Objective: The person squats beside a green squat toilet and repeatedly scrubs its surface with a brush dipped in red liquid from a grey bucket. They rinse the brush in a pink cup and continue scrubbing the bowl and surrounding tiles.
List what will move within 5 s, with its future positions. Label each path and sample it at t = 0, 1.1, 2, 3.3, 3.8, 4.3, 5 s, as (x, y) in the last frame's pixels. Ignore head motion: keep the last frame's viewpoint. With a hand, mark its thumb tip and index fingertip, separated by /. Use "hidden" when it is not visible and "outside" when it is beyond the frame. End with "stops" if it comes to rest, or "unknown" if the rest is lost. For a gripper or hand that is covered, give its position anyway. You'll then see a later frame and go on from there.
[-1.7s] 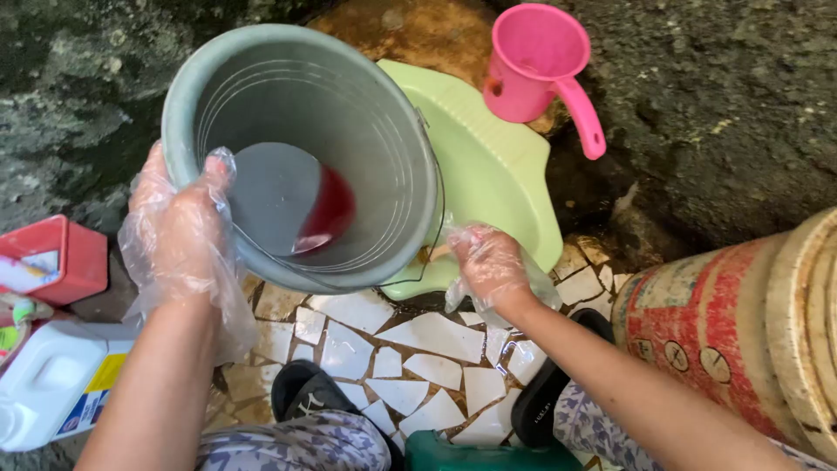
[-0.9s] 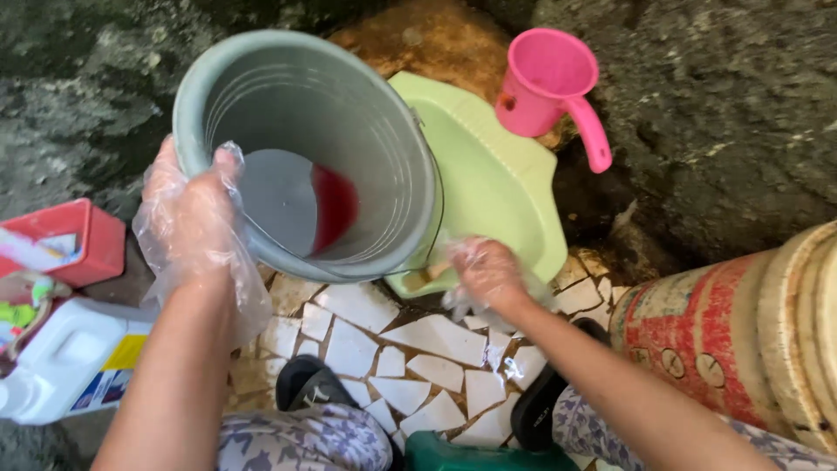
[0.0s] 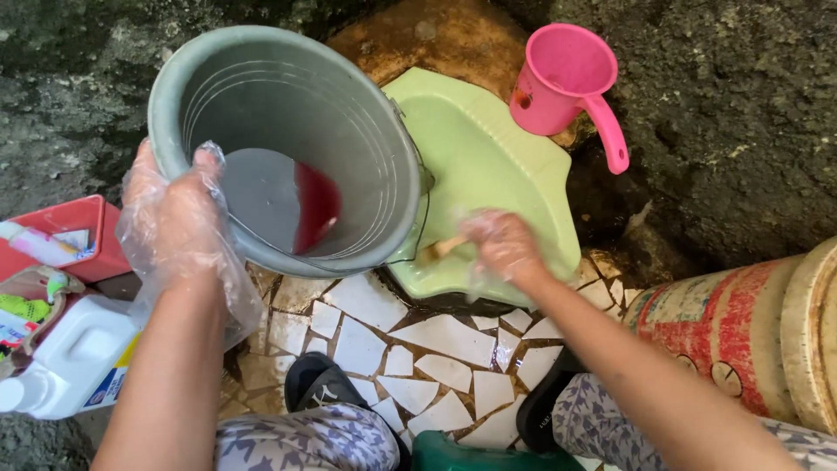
grey plastic bucket: (286, 153) (390, 157) (396, 107) (394, 108) (388, 99) (385, 108) (371, 116)
wooden-handled paintbrush: (447, 246) (407, 192) (547, 156) (528, 159) (527, 147) (551, 119) (532, 148)
left hand: (211, 154)/(176, 130) (323, 148)/(304, 113) (341, 96)/(321, 76) (342, 96)/(322, 79) (335, 90)/(313, 71) (334, 102)/(319, 81) (314, 114)/(298, 95)
right hand: (469, 230)/(462, 232) (421, 188)/(416, 192) (560, 156)/(561, 154) (552, 152)/(548, 143) (542, 147)/(530, 142) (569, 123)/(562, 116) (545, 150)/(535, 149)

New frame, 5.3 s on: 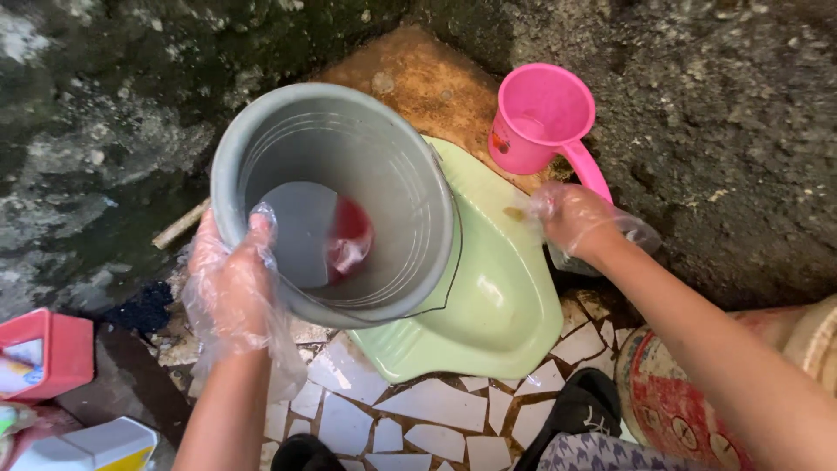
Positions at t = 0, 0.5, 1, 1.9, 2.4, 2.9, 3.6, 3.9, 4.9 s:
grey plastic bucket: (332, 204) (313, 207) (313, 264) (307, 250) (286, 188) (271, 172) (244, 193) (249, 187) (238, 186)
wooden-handled paintbrush: (528, 211) (531, 193) (344, 254) (343, 274) (468, 152) (467, 153) (479, 160) (455, 170) (402, 156)
left hand: (263, 216)/(247, 192) (232, 220)/(216, 196) (240, 268)/(225, 241) (230, 257)/(214, 225) (217, 208)/(190, 184) (214, 202)/(170, 183) (187, 238)/(160, 223) (188, 229)/(167, 215) (165, 229)/(151, 219)
right hand: (547, 215)/(532, 209) (576, 212)/(563, 196) (373, 242)/(353, 244) (364, 265)/(358, 272) (497, 149)/(494, 146) (488, 156)/(483, 148) (474, 151)/(474, 159) (475, 164)/(468, 162) (415, 157)/(406, 150)

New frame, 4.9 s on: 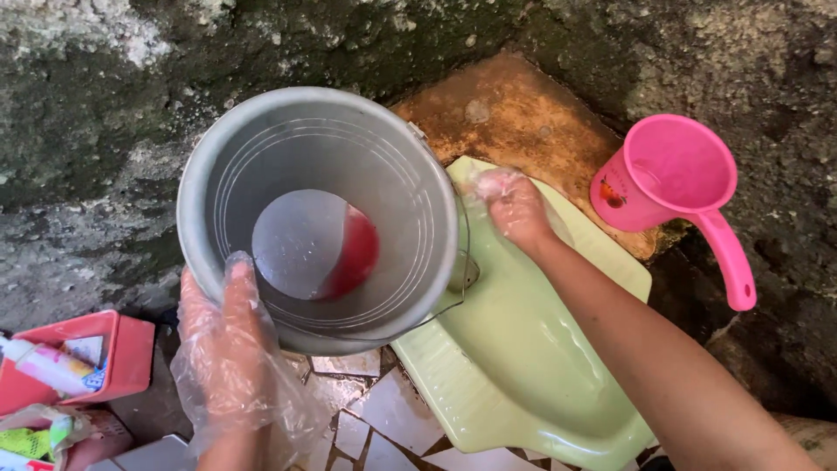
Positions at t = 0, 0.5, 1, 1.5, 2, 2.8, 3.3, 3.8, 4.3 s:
grey plastic bucket: (318, 221) (318, 221) (317, 219) (316, 220) (306, 219) (218, 249) (202, 254) (201, 265) (205, 275)
wooden-handled paintbrush: (476, 191) (477, 168) (488, 163) (481, 162) (512, 155) (459, 173) (447, 184) (398, 219) (402, 200)
left hand: (238, 265)/(223, 247) (237, 268)/(228, 252) (239, 266)/(223, 248) (240, 267)/(225, 252) (226, 267)/(209, 251) (143, 287)/(105, 263) (137, 296)/(101, 265) (131, 304)/(90, 268) (132, 305)/(98, 274)
right hand: (491, 194)/(481, 186) (503, 181)/(491, 170) (481, 164)/(487, 166) (504, 173)/(489, 163) (528, 161)/(519, 161) (486, 174)/(473, 178) (463, 195)/(456, 193) (418, 208)/(419, 199) (437, 201)/(426, 200)

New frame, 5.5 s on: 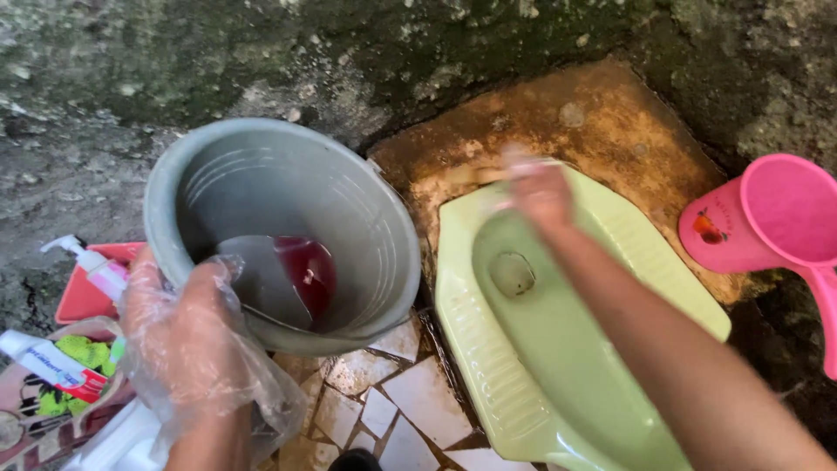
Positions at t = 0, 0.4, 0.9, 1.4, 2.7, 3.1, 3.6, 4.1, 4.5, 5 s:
grey plastic bucket: (282, 237) (285, 240) (301, 227) (314, 255) (685, 173) (691, 195) (691, 206) (672, 216) (576, 228) (435, 300)
wooden-handled paintbrush: (497, 173) (466, 185) (566, 178) (560, 186) (795, 227) (753, 241) (790, 233) (784, 221) (806, 228) (553, 230)
left hand: (224, 264)/(186, 226) (228, 267)/(182, 229) (240, 253)/(203, 219) (218, 292)/(160, 233) (617, 189)/(600, 106) (632, 214)/(605, 129) (634, 216)/(614, 147) (609, 215)/(589, 147) (489, 244)/(463, 163) (329, 342)/(291, 256)
right hand: (523, 170)/(531, 177) (475, 187)/(472, 197) (582, 181)/(574, 180) (626, 197)/(612, 190) (770, 212)/(770, 223) (770, 228)/(788, 245) (795, 282)/(789, 257) (812, 233)/(817, 223) (827, 240)/(822, 233) (625, 245)/(612, 233)

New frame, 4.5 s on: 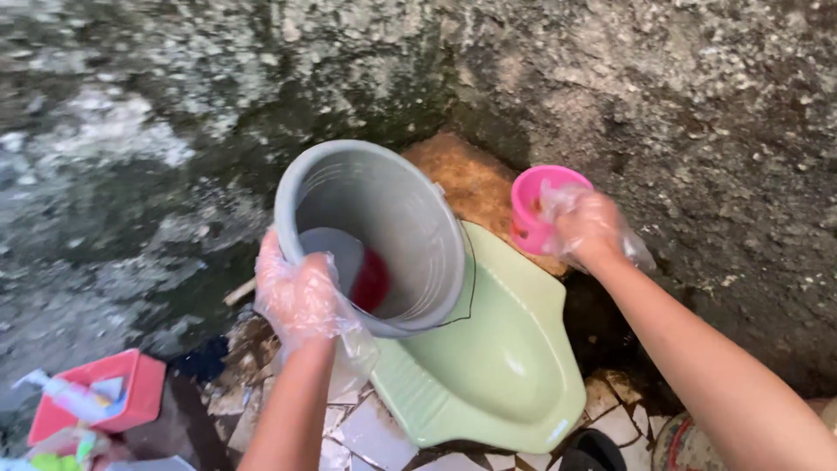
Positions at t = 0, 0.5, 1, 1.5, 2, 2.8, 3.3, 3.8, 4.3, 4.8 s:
grey plastic bucket: (370, 238) (299, 296) (249, 329) (217, 340) (206, 336) (209, 322) (218, 312) (211, 311) (216, 307) (201, 310)
wooden-handled paintbrush: (544, 207) (383, 245) (295, 336) (272, 354) (264, 352) (328, 253) (359, 223) (362, 227) (346, 225) (376, 201)
left hand: (321, 258)/(297, 220) (238, 332)/(209, 292) (185, 371)/(156, 328) (155, 378)/(120, 345) (153, 371)/(112, 342) (171, 348)/(133, 328) (180, 342)/(145, 322) (175, 339)/(136, 319) (182, 337)/(147, 316) (171, 338)/(129, 320)
right hand: (553, 210)/(555, 207) (422, 242)/(417, 238) (325, 336)/(305, 331) (299, 340)/(287, 333) (281, 332)/(286, 334) (342, 241)/(342, 239) (360, 225)/(353, 222) (379, 214)/(375, 215) (360, 207)/(362, 204) (382, 183)/(384, 185)

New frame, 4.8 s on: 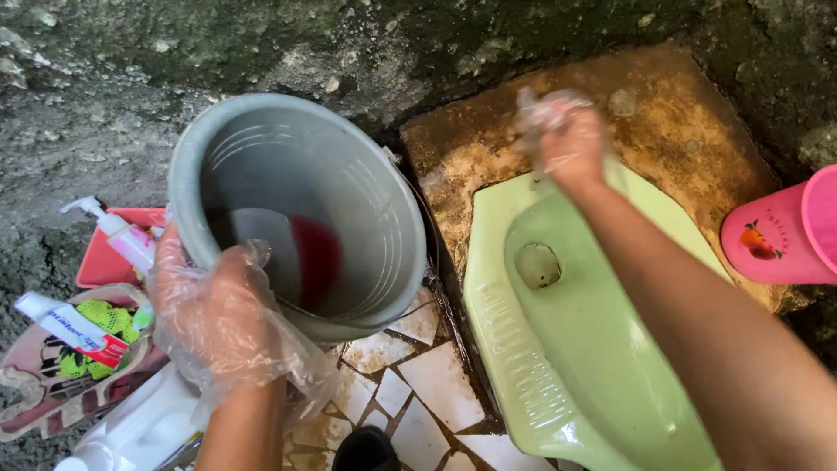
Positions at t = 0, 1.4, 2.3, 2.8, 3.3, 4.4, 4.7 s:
grey plastic bucket: (298, 217) (309, 205) (302, 215) (304, 213) (308, 214) (321, 210) (325, 213)
wooden-handled paintbrush: (534, 128) (392, 167) (495, 105) (466, 130) (492, 132) (374, 204) (354, 241)
left hand: (253, 248)/(198, 201) (252, 245)/(203, 195) (251, 251)/(205, 205) (250, 252)/(201, 205) (253, 251)/(202, 207) (270, 241)/(230, 190) (266, 247)/(220, 200)
right hand: (555, 105)/(558, 108) (439, 146)/(438, 142) (531, 85)/(535, 85) (499, 134)/(525, 125) (510, 124)/(498, 118) (413, 221)/(403, 210) (371, 247)/(364, 246)

